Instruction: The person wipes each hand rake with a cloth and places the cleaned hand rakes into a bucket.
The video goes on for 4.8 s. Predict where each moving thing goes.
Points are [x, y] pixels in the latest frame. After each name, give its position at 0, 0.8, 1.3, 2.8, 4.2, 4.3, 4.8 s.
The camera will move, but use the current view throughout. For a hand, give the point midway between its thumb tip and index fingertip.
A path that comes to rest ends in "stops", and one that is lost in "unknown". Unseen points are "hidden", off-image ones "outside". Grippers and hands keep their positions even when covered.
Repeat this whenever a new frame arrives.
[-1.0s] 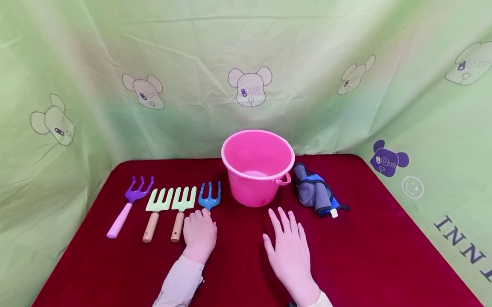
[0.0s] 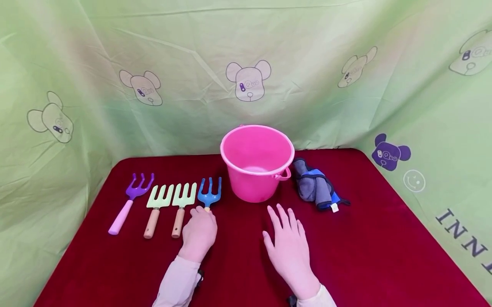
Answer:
blue hand rake with yellow handle: [208, 200] [204, 179] [234, 171] [251, 162] [259, 169] stops
blue and gray cloth: [315, 186] [315, 186] [315, 186] [308, 176] [312, 152] [295, 157] [259, 171]
left hand: [210, 217] [206, 200] [234, 191] [251, 183] [259, 187] [258, 188] [260, 197]
right hand: [272, 222] [270, 224] [283, 214] [312, 182] [326, 157] [311, 164] [274, 179]

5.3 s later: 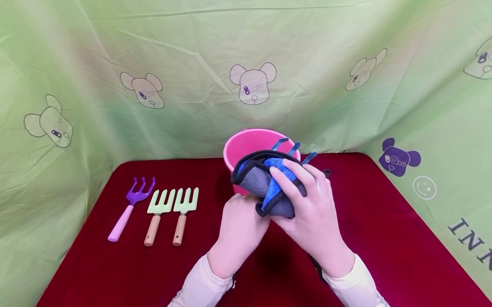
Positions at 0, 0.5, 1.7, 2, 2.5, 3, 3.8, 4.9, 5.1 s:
blue hand rake with yellow handle: [273, 177] [280, 180] [279, 194] [280, 194] [278, 194] [278, 193] [278, 193] [274, 197] [276, 180]
blue and gray cloth: [270, 181] [278, 180] [292, 169] [293, 169] [293, 169] [293, 169] [294, 170] [292, 182] [281, 187]
left hand: [268, 211] [277, 208] [278, 206] [278, 206] [278, 207] [277, 207] [277, 207] [273, 207] [272, 208]
right hand: [276, 190] [285, 184] [301, 169] [302, 169] [303, 173] [304, 170] [308, 169] [308, 179] [296, 185]

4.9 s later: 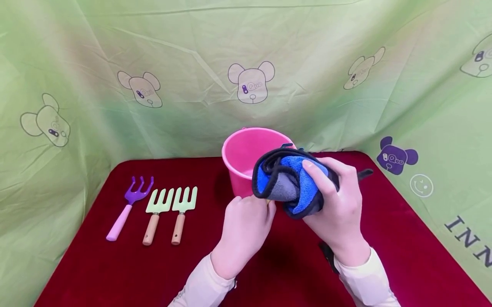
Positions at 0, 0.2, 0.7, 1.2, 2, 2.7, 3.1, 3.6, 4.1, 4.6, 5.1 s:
blue hand rake with yellow handle: [273, 195] [275, 179] [276, 179] [277, 179] [278, 188] [279, 189] [278, 191] [275, 192] [273, 193] [277, 179] [280, 179]
blue and gray cloth: [291, 181] [280, 186] [276, 182] [277, 182] [294, 169] [294, 168] [295, 170] [294, 172] [301, 175] [280, 190] [279, 187]
right hand: [307, 178] [294, 184] [288, 181] [289, 181] [307, 166] [309, 164] [310, 168] [308, 168] [317, 170] [294, 187] [294, 183]

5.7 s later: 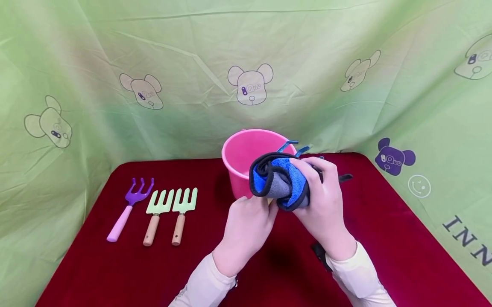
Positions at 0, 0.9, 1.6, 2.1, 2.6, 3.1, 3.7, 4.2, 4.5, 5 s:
blue hand rake with yellow handle: [281, 182] [276, 193] [280, 190] [281, 190] [281, 192] [280, 194] [274, 177] [276, 174] stops
blue and gray cloth: [281, 180] [286, 177] [296, 169] [297, 169] [299, 171] [303, 174] [320, 183] [288, 196] [276, 197] [280, 194]
right hand: [295, 175] [300, 171] [312, 163] [313, 164] [316, 165] [322, 165] [342, 176] [306, 189] [292, 190] [298, 184]

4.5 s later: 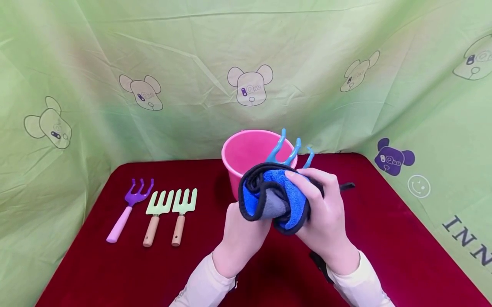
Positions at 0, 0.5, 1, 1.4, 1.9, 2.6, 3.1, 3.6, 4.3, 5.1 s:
blue hand rake with yellow handle: [275, 175] [278, 177] [281, 179] [279, 193] [284, 187] [289, 187] [291, 187] [291, 188] [286, 186] [273, 190]
blue and gray cloth: [275, 196] [280, 194] [288, 188] [302, 177] [313, 171] [321, 160] [327, 157] [329, 155] [355, 153] [298, 186]
left hand: [272, 210] [276, 209] [281, 200] [281, 199] [282, 201] [283, 205] [283, 204] [283, 204] [278, 203] [272, 194]
right hand: [292, 190] [297, 184] [304, 179] [318, 169] [328, 163] [330, 159] [333, 157] [339, 155] [365, 152] [304, 186]

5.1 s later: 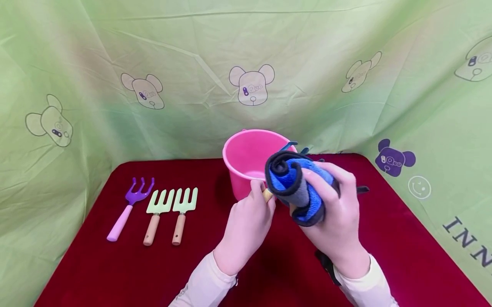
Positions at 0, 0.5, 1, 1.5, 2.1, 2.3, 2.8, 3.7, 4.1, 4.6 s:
blue hand rake with yellow handle: [274, 189] [274, 190] [275, 188] [279, 187] [282, 186] [282, 186] [282, 186] [282, 187] [284, 183] [269, 168]
blue and gray cloth: [300, 185] [287, 179] [295, 174] [299, 171] [302, 168] [302, 167] [301, 166] [299, 169] [304, 165] [313, 166]
left hand: [273, 194] [273, 193] [275, 192] [276, 195] [277, 195] [278, 196] [279, 195] [279, 194] [279, 194] [265, 182]
right hand: [306, 185] [292, 181] [300, 173] [306, 169] [309, 166] [310, 164] [312, 164] [311, 167] [317, 163] [324, 163]

